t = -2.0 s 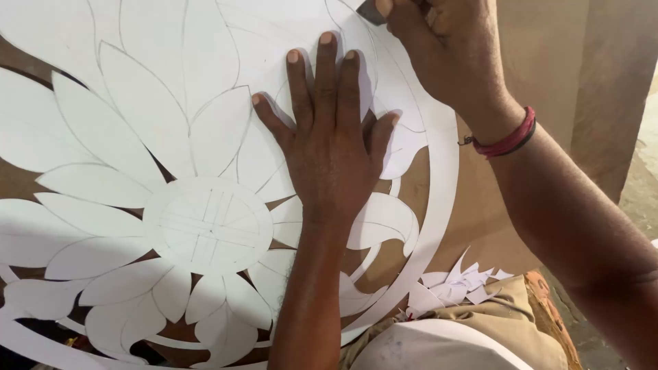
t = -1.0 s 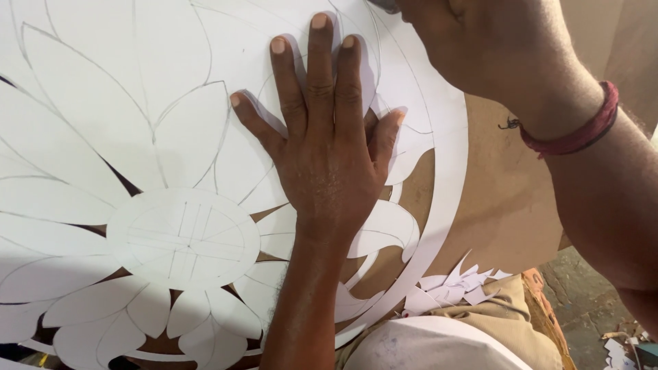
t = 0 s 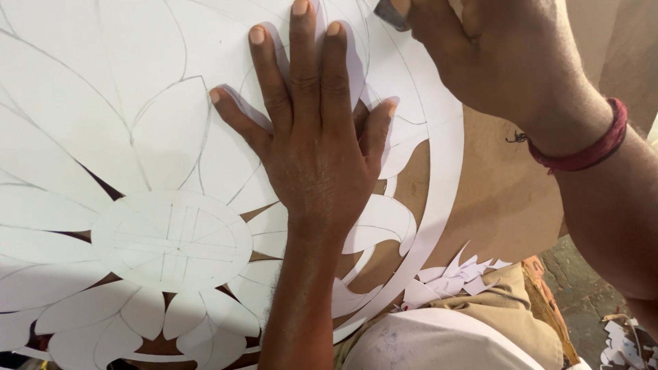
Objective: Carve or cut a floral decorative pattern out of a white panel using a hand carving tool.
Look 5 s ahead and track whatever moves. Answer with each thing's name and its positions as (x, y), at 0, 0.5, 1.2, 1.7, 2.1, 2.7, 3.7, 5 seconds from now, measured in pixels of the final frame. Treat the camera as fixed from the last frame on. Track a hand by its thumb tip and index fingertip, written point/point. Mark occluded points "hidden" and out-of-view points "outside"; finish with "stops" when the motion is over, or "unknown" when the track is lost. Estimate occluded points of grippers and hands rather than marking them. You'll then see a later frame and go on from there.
long flat metal carving blade: (391, 13) (409, 31) (456, 32) (486, 40) (507, 52) (527, 62) (521, 14) (567, 9)
left hand: (395, 94)/(328, 31) (392, 91)/(327, 29) (391, 89)/(323, 29) (394, 85)/(325, 25) (398, 88)/(328, 21) (403, 83)/(330, 18) (356, 93)/(334, 25) (392, 209)/(398, 164)
right hand: outside/(418, 13) (428, 20)/(429, 37) (440, 50)/(434, 58) (455, 70)/(450, 67) (464, 82)/(455, 82) (467, 101)/(461, 90) (444, 91)/(436, 82) (486, 42)/(477, 37)

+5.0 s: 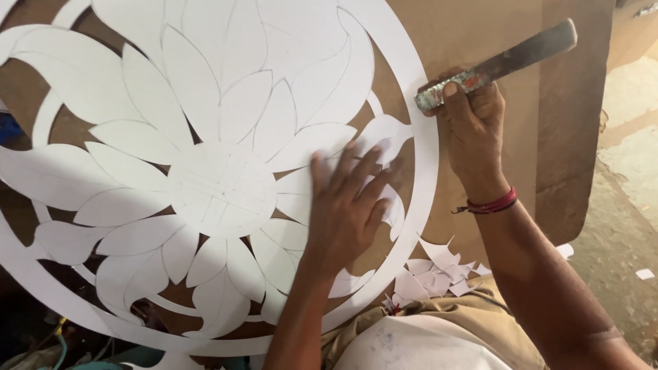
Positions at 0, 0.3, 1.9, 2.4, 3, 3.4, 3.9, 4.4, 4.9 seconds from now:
round white floral panel: (221, 185) (221, 185) hidden (189, 110) (196, 140) (187, 151) (189, 142) stops
long flat metal carving blade: (498, 66) (513, 65) (515, 97) (455, 120) (489, 134) (483, 144) (416, 102) (389, 111) (394, 121)
left hand: (388, 199)/(393, 164) (233, 224)/(207, 201) unknown
right hand: (451, 83)/(445, 79) (462, 80)/(457, 76) (464, 105)/(459, 102) (403, 124)/(399, 120) (435, 135)/(436, 129) (431, 140)/(429, 131) (385, 115)/(381, 105) (373, 116)/(375, 113) (365, 123)/(365, 121)

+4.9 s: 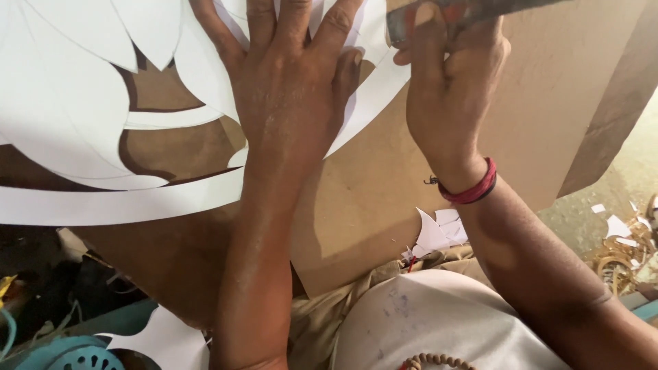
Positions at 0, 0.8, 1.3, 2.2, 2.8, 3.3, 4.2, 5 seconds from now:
round white floral panel: (154, 46) (154, 46) (154, 46) (154, 46) (154, 46) outside outside outside
long flat metal carving blade: (483, 8) (453, 17) (455, 19) (572, 9) (547, 36) (523, 87) (456, 183) outside
left hand: (348, 54)/outside (341, 55)/outside (340, 53)/outside (319, 67)/(294, 7) (238, 196)/(157, 178) (63, 223)/outside outside outside
right hand: (431, 16)/(434, 10) (423, 27)/(413, 22) (422, 34)/(417, 33) (456, 25)/(453, 17) (455, 35)/(450, 18) (450, 73)/(443, 58) (412, 165)/(391, 151) outside

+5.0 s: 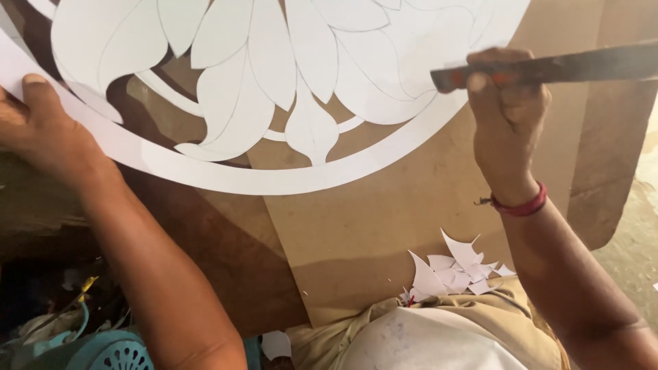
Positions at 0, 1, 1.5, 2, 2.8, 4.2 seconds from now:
round white floral panel: (267, 57) (284, 47) (291, 51) (283, 62) (272, 51) (261, 135)
long flat metal carving blade: (555, 70) (532, 92) (540, 117) (544, 120) (539, 117) (516, 150)
left hand: (46, 93)/(8, 68) (296, 126)/(258, 87) (374, 162)/(353, 112) (383, 210)/(361, 167) (384, 190)/(369, 154) (380, 189)/(372, 160)
right hand: (477, 76)/(476, 71) (475, 88)/(471, 77) (478, 111)/(478, 95) (480, 115)/(478, 104) (481, 118)/(480, 105) (461, 149)/(458, 136)

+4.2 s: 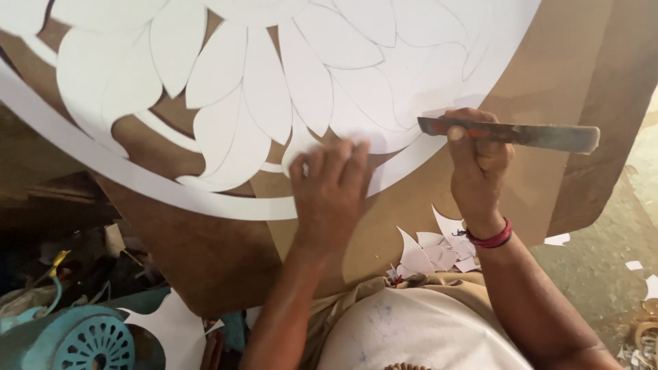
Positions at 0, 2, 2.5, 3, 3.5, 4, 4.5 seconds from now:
long flat metal carving blade: (509, 133) (361, 78) (369, 83) (376, 89) (398, 85) (418, 87) (525, 49)
left hand: (370, 170)/(362, 140) (363, 156)/(331, 103) (367, 157)/(333, 102) (366, 151)/(333, 100) (366, 150)/(334, 99) (370, 148)/(336, 96) (372, 154)/(336, 102)
right hand: (454, 131)/(451, 117) (398, 65)/(383, 71) (400, 70)/(383, 77) (401, 82)/(392, 84) (395, 93)/(397, 102) (402, 99)/(396, 99) (465, 55)/(467, 43)

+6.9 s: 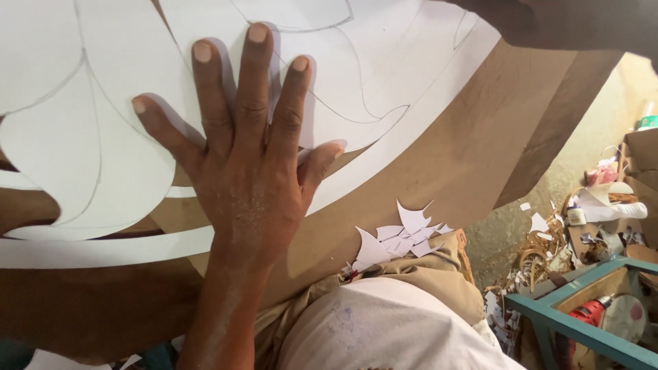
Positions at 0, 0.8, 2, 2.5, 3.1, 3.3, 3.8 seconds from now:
long flat metal carving blade: hidden (484, 6) (458, 11) (500, 38) (520, 69) (525, 76) (526, 74)
left hand: (348, 149)/(302, 62) (355, 154)/(306, 67) (359, 145)/(306, 66) (357, 142)/(306, 62) (363, 138)/(308, 60) stops

